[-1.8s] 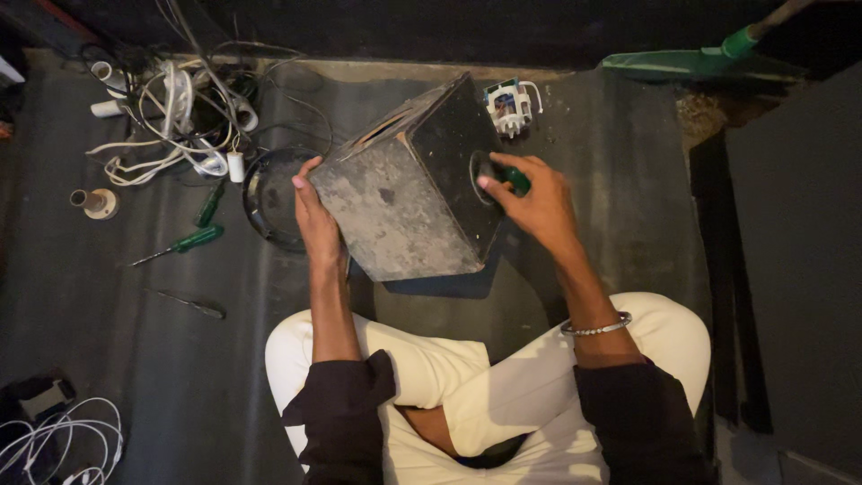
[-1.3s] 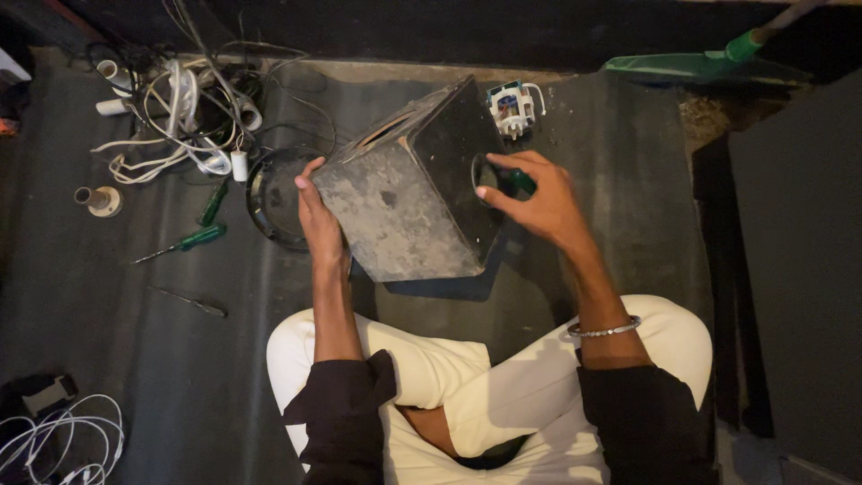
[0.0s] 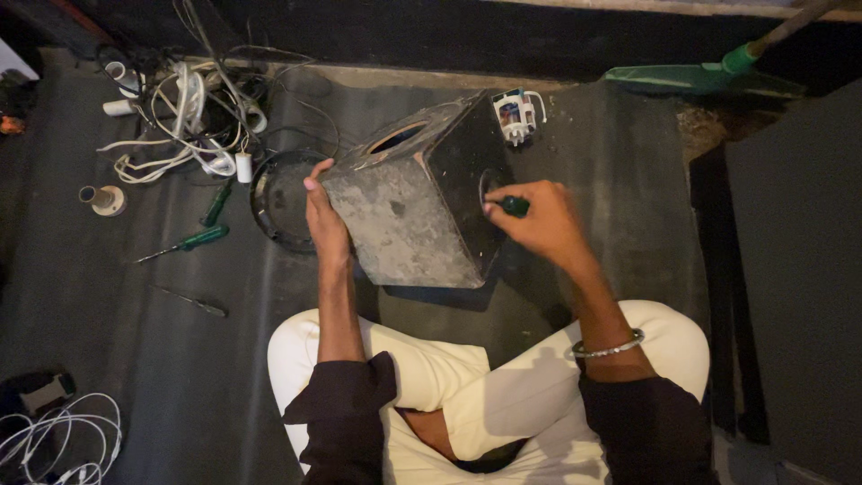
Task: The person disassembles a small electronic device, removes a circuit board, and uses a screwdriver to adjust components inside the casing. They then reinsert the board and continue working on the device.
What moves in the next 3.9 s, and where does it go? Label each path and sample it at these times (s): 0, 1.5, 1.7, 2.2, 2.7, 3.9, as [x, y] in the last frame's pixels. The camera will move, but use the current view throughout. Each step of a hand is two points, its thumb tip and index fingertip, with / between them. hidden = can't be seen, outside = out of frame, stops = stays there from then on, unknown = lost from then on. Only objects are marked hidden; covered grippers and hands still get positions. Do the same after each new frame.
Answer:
dusty black speaker box: [415, 191] [455, 192] [462, 192] [457, 191] [465, 198] [463, 204]
green-handled screwdriver: [512, 205] hidden hidden [532, 189] [548, 185] [532, 196]
black panel with green circuit board: hidden hidden [383, 172] [403, 186] [419, 201] [431, 194]
left hand: [306, 179]/[333, 159] [469, 233]/[399, 154] [487, 238]/[430, 161] [507, 255]/[476, 179] [380, 180]/[359, 160] [359, 191]/[378, 185]
right hand: [491, 210]/[491, 195] [552, 181]/[508, 183] [599, 174]/[558, 177] [501, 180]/[501, 180] [518, 187]/[516, 190] [513, 204]/[517, 218]

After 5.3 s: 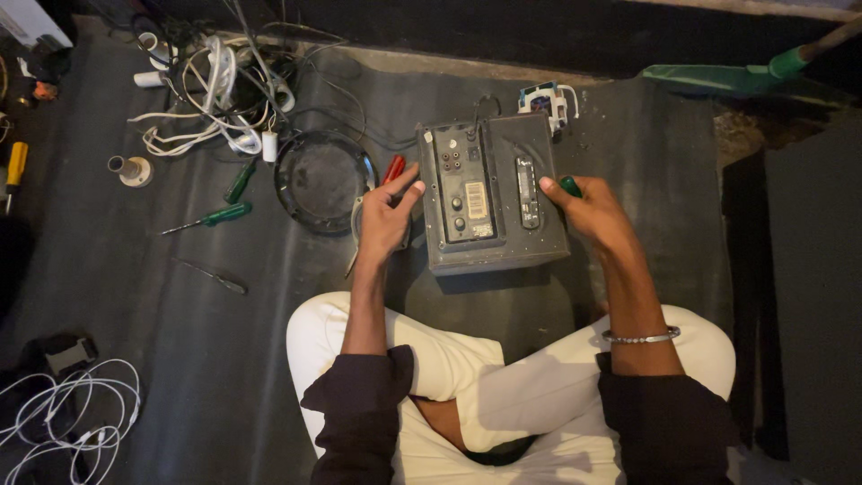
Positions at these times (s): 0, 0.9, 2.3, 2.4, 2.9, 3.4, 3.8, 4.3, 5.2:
green-handled screwdriver: [570, 187] [570, 179] [578, 180] [577, 180] [550, 215] [564, 200] [577, 194] [606, 182] [607, 187]
black panel with green circuit board: [461, 186] [461, 183] [463, 156] [465, 156] [469, 156] [487, 152] [488, 154] [502, 164] [521, 148]
left hand: [420, 187]/[415, 167] [448, 197]/[428, 164] [456, 198]/[438, 168] [457, 198]/[437, 169] [466, 203]/[438, 169] [496, 229]/[430, 152] [493, 229]/[453, 159] [490, 240]/[512, 172] [470, 219]/[442, 158]
right hand: [544, 182]/[547, 204] [538, 179]/[545, 164] [535, 189]/[559, 163] [535, 188]/[556, 164] [513, 200]/[512, 175] [540, 172]/[541, 157] [547, 170]/[551, 156] [554, 179]/[552, 147] [569, 162]/[576, 141]

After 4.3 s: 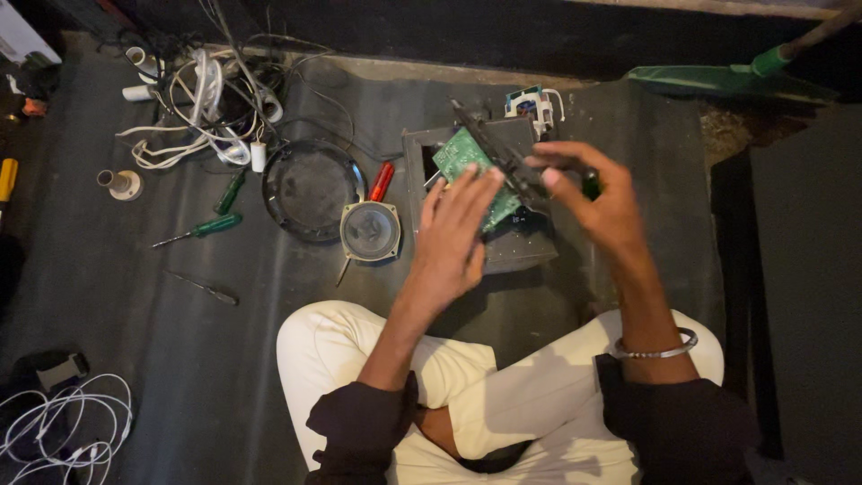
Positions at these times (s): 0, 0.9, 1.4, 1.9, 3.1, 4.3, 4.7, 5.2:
green-handled screwdriver: [590, 186] [592, 191] [578, 204] [585, 194] [585, 191] [584, 187] [588, 185] [585, 203]
black panel with green circuit board: [488, 170] [507, 154] [489, 173] [495, 176] [495, 176] [494, 173] [492, 171] [481, 190]
left hand: [478, 246]/[497, 178] [458, 225]/[428, 165] [428, 195]/[428, 161] [432, 193]/[438, 170] [430, 190]/[434, 179] [493, 239]/[444, 154] [487, 232]/[435, 151] [480, 244]/[490, 187]
right hand: [539, 184]/[537, 153] [553, 166]/[560, 146] [534, 186]/[543, 150] [543, 189]/[541, 158] [546, 187]/[541, 161] [541, 188]/[539, 164] [535, 198]/[534, 163] [537, 230]/[526, 183]

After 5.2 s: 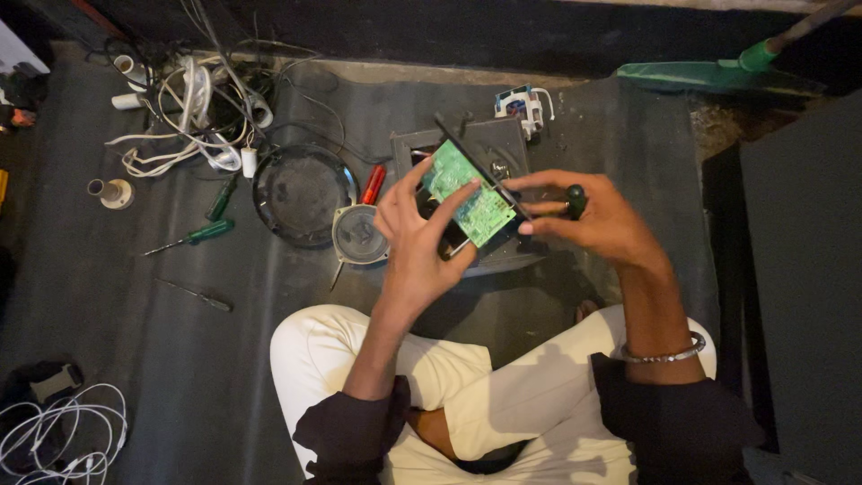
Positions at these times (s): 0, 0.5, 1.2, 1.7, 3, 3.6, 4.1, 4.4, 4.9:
green-handled screwdriver: [574, 203] [572, 202] [570, 202] [572, 202] [573, 197] [559, 202] [546, 214] [524, 228] [515, 244]
black panel with green circuit board: [470, 193] [468, 193] [466, 192] [467, 190] [466, 174] [458, 172] [452, 172] [445, 171] [434, 161]
left hand: [470, 246]/[478, 189] [492, 257]/[490, 192] [494, 250]/[488, 193] [497, 246]/[496, 195] [467, 239]/[405, 156] [456, 235]/[453, 214] [476, 247]/[427, 169] [468, 221]/[431, 163] [441, 219]/[437, 183]
right hand: [527, 231]/[515, 184] [527, 229]/[513, 187] [523, 229]/[509, 186] [524, 229]/[511, 184] [524, 212]/[515, 171] [510, 216]/[504, 176] [495, 213]/[493, 175] [482, 214]/[490, 188] [468, 244]/[473, 214]

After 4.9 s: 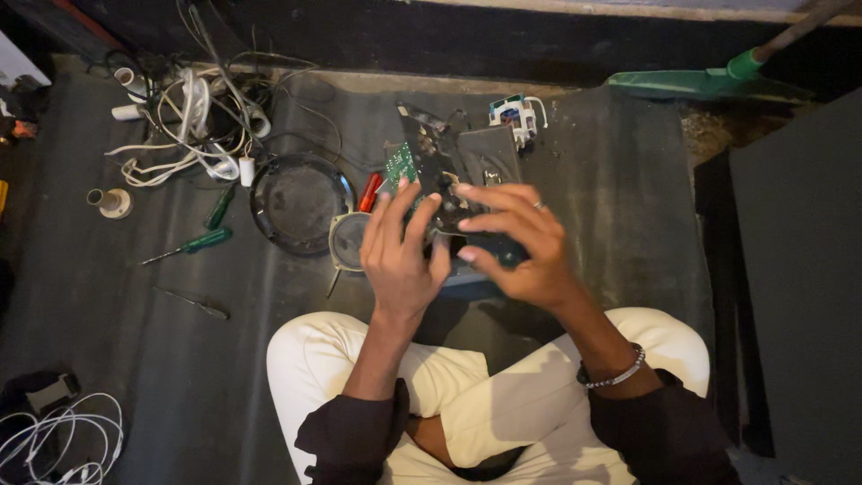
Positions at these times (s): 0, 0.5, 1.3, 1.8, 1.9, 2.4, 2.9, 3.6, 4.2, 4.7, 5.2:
green-handled screwdriver: [509, 253] [512, 216] [526, 220] [538, 216] [535, 215] [546, 198] [553, 213] [572, 189] [560, 201] [558, 209] [562, 198]
black panel with green circuit board: [428, 172] [429, 175] [438, 168] [451, 160] [452, 160] [478, 163] [486, 169] [494, 174] [493, 174] [485, 175] [484, 176]
left hand: [437, 229]/[432, 194] [436, 226]/[424, 201] [463, 251]/[417, 180] [433, 223]/[423, 213] [433, 220]/[424, 207] [429, 222]/[432, 196] [446, 214]/[434, 194] [470, 234]/[476, 204] [481, 240]/[476, 213] [490, 238]/[466, 219] [480, 233]/[463, 217]
right hand: [463, 253]/[467, 224] [478, 208]/[473, 199] [504, 200]/[485, 187] [509, 197]/[495, 186] [510, 195]/[496, 187] [510, 188]/[511, 166] [515, 214]/[511, 182] [533, 199]/[536, 163] [515, 204]/[516, 191] [508, 220]/[502, 192] [514, 210]/[525, 180]

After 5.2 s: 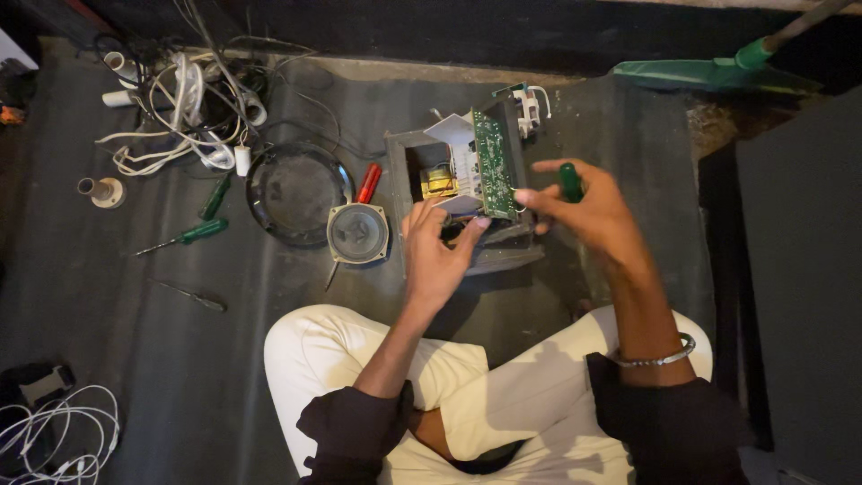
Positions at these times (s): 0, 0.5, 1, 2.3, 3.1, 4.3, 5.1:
green-handled screwdriver: [570, 187] [555, 191] [552, 194] [528, 204] [538, 197] [532, 197] [531, 196]
left hand: [485, 222]/[468, 206] [470, 212]/[465, 209] [484, 218]/[474, 203] [468, 221]/[461, 221] [468, 218]/[459, 212] [454, 217]/[452, 202] [450, 212]/[443, 193]
right hand: [520, 200]/[532, 169] [516, 186]/[504, 181] [518, 180]/[511, 171] [498, 198]/[497, 188] [504, 189]/[502, 177] stops

